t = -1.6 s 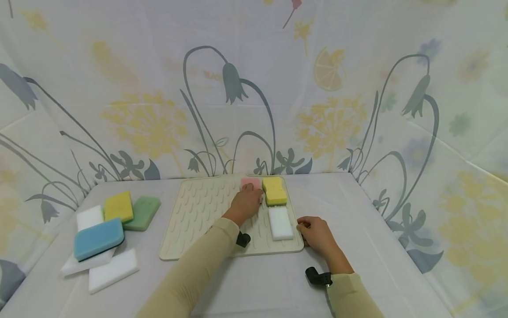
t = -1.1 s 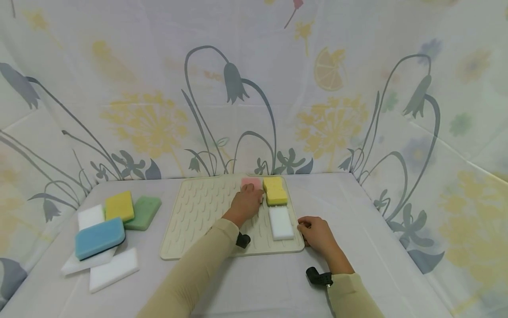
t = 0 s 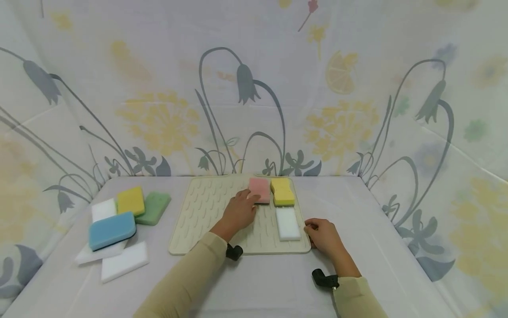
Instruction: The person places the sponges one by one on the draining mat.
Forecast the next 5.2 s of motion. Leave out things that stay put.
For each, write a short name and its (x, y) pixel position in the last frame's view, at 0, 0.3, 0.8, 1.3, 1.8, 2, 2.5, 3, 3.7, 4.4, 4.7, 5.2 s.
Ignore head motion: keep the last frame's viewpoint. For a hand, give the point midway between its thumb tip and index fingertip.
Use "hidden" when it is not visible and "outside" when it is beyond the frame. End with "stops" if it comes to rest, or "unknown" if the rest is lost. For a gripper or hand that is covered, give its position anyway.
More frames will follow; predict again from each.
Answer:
blue sponge: (112, 231) (112, 231) (112, 231) (112, 231) (112, 231) (112, 231) (112, 231) (112, 231) (112, 231) (87, 242) stops
left hand: (260, 201) (254, 202) (241, 201) (221, 199) (200, 198) (191, 199) (170, 201) (150, 205) (135, 216) stops

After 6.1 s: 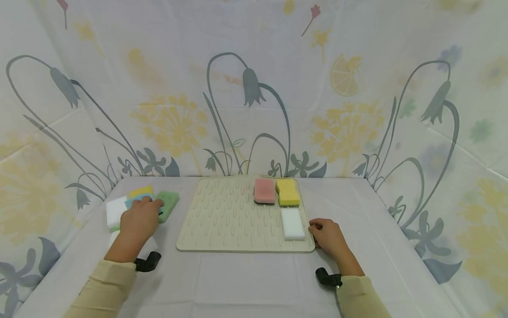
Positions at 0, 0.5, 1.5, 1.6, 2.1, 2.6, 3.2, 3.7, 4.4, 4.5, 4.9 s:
blue sponge: (139, 204) (162, 199) (198, 202) (201, 203) (216, 205) (230, 208) (242, 209) (252, 212) (263, 215) stops
left hand: (163, 208) (179, 209) (211, 214) (213, 215) (228, 217) (241, 218) (253, 220) (264, 223) (274, 227) stops

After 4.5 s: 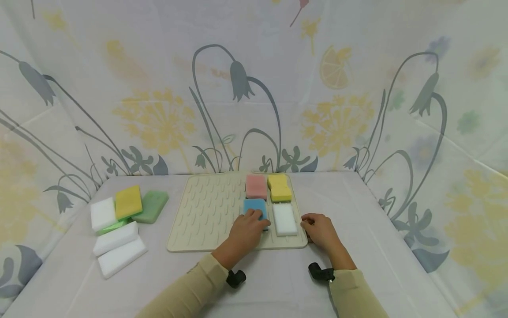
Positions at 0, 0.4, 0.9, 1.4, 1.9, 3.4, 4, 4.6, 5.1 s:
white sponge: (116, 238) (116, 238) (116, 238) (116, 238) (116, 238) (116, 238) (116, 238) (95, 247) (92, 248)
left hand: (267, 224) (270, 225) (270, 225) (262, 222) (243, 218) (175, 216) (154, 222) (142, 229) (137, 228)

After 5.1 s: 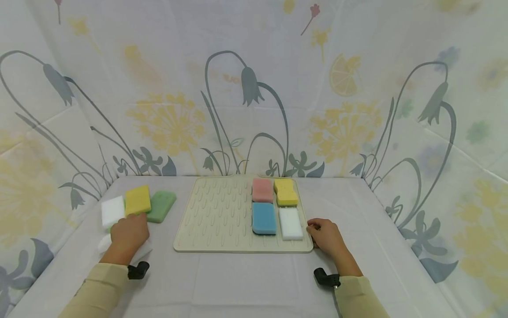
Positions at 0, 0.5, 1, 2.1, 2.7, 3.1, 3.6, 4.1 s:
white sponge: (106, 243) hidden hidden (150, 200) (172, 192) (184, 190) (198, 186) (207, 186)
left hand: (146, 226) (145, 224) (141, 219) (150, 206) (172, 191) (185, 192) (201, 194) (214, 198)

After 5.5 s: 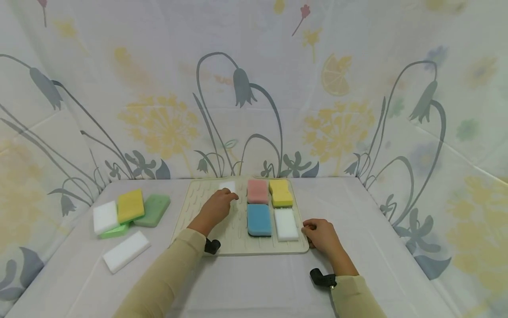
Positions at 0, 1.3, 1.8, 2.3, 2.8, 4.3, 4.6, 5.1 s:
left hand: (236, 200) (244, 201) (245, 202) (243, 201) (237, 202) (192, 212) (180, 216) (159, 229)

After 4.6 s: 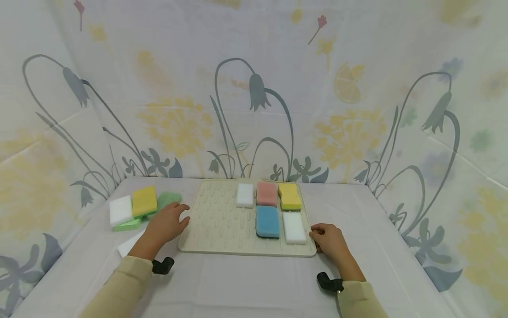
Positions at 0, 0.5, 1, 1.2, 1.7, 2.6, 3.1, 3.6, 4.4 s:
white sponge: (129, 246) (129, 246) (129, 246) (129, 246) (149, 239) (162, 230) (177, 225) (191, 222) (212, 220)
left hand: (192, 213) (171, 225) (155, 235) (154, 236) (151, 240) (166, 232) (180, 229) (194, 224) (215, 219)

